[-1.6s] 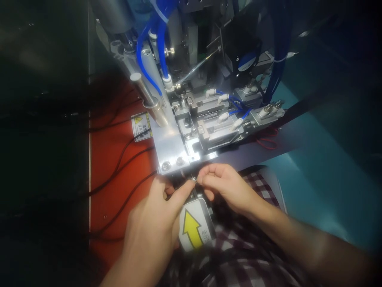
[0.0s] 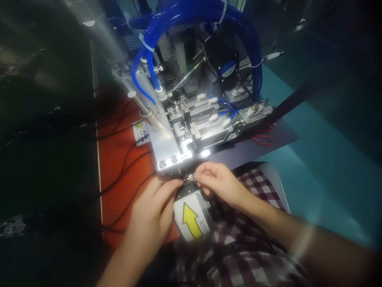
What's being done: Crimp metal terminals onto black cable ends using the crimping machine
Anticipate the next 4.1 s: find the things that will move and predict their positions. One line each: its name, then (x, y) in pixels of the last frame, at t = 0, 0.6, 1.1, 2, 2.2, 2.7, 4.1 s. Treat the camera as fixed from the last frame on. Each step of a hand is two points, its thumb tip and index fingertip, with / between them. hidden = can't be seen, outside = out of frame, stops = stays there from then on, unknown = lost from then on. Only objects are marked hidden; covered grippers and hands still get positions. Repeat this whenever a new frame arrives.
black cable with stripped wire ends: (186, 181) (190, 179) (191, 179) (188, 180) (191, 178) (192, 178) (168, 191)
left hand: (171, 191)/(181, 184) (169, 193)/(185, 182) (170, 194)/(186, 180) (170, 192)/(182, 183) (169, 192)/(185, 181) (173, 192)/(186, 180) (139, 211)/(162, 194)
right hand: (193, 178)/(197, 181) (191, 174)/(197, 181) (194, 174)/(197, 180) (192, 173)/(197, 180) (197, 170)/(198, 177) (195, 174)/(199, 180) (200, 188)/(180, 184)

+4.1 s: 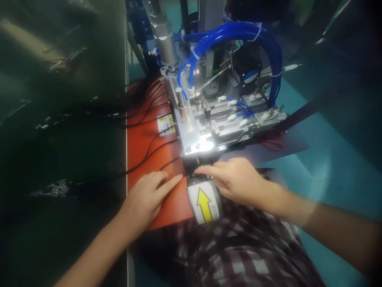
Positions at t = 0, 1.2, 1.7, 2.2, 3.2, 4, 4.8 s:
black cable with stripped wire ends: (186, 176) (173, 181) (169, 183) (169, 182) (166, 164) (163, 168) (163, 168)
black cable with stripped wire ends: hidden hidden hidden hidden hidden (221, 241) (221, 233)
left hand: (161, 189)/(180, 178) (150, 192)/(166, 185) (151, 191)/(160, 188) (150, 192)/(161, 190) (152, 169)/(160, 169) (227, 270)/(224, 253) (223, 238)/(225, 252)
right hand: (214, 177)/(197, 172) (216, 167)/(212, 172) (220, 175)/(208, 169) (242, 206)/(235, 198) (230, 244)/(228, 249) (234, 242)/(225, 242) (223, 219)/(223, 231)

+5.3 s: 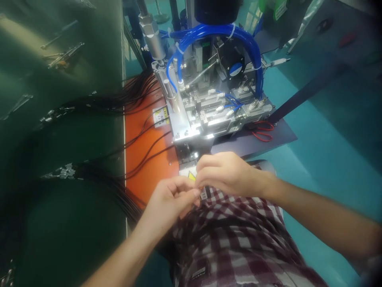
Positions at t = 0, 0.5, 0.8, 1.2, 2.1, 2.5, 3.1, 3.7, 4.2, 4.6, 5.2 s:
black cable with stripped wire ends: (198, 190) (197, 182) (197, 183) (197, 186) (200, 201) (198, 186) (197, 190) (199, 190) (197, 185) (196, 186) (194, 185)
left hand: (202, 190)/(199, 198) (198, 180)/(196, 190) (197, 181)/(195, 187) (197, 187)/(196, 187) (204, 204)/(199, 205) (198, 190)/(194, 195) (200, 192)/(198, 196) (200, 192)/(199, 196) (198, 187)/(195, 195) (196, 186)/(194, 195) (195, 185)/(192, 194)
right hand: (202, 179)/(200, 184) (208, 180)/(197, 181) (205, 183)/(201, 186) (198, 187)/(202, 196) (200, 197)/(202, 201) (205, 181)/(202, 184) (209, 190)/(202, 194) (202, 188)/(207, 194) (200, 186)/(201, 189) (199, 186)/(203, 193) (196, 186)/(197, 186)

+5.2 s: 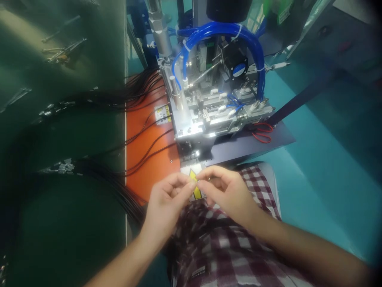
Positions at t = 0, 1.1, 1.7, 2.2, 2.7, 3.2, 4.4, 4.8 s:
black cable with stripped wire ends: (196, 181) (196, 162) (193, 158) (192, 155) (190, 152) (193, 157) (200, 194) (200, 187)
left hand: (197, 182)/(193, 190) (195, 165)/(196, 169) (195, 159)/(192, 162) (192, 156)/(191, 158) (187, 157)/(187, 156) (192, 163)/(190, 161) (197, 189)/(197, 193) (199, 185)/(197, 180)
right hand: (198, 182)/(199, 183) (199, 158)/(200, 165) (194, 153)/(196, 158) (196, 155)/(196, 159) (199, 150)/(198, 153) (199, 154)/(200, 156) (207, 192)/(210, 200) (202, 189)/(208, 195)

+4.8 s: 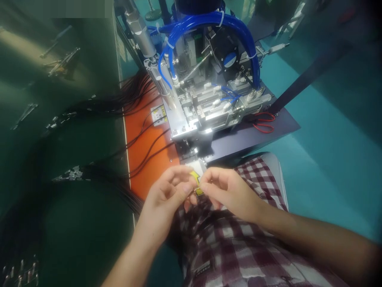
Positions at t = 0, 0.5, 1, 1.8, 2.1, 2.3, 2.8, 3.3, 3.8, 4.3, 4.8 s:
black cable with stripped wire ends: (197, 184) (198, 181) (193, 170) (189, 152) (189, 153) (188, 154) (190, 157) (188, 156) (186, 157) (188, 158) (188, 155)
left hand: (195, 183)/(195, 178) (196, 183)/(198, 186) (189, 171)/(191, 173) (190, 153)/(189, 159) (189, 154)/(187, 158) (189, 153)/(188, 158) (190, 156)/(189, 161) (190, 156)/(189, 160) (186, 158)/(187, 161) (187, 158)/(187, 162) (188, 153)/(186, 163)
right hand: (200, 186)/(205, 192) (204, 179)/(206, 188) (196, 172)/(203, 177) (194, 150)/(194, 153) (190, 152)/(193, 156) (192, 154)/(194, 158) (193, 158)/(194, 163) (191, 156)/(192, 158) (188, 157)/(190, 163) (190, 160)/(192, 166) (191, 154)/(192, 158)

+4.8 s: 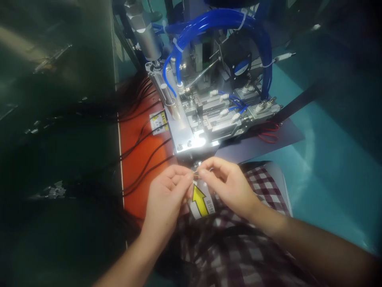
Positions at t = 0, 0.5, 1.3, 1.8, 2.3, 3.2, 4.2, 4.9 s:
left hand: (196, 172)/(192, 182) (195, 172)/(191, 184) (193, 173)/(192, 173) (184, 172)/(190, 169) (181, 174)/(192, 172) (181, 173)/(190, 172) stops
right hand: (198, 173)/(199, 177) (197, 170)/(198, 176) (202, 170)/(203, 170) (203, 163)/(204, 167) stops

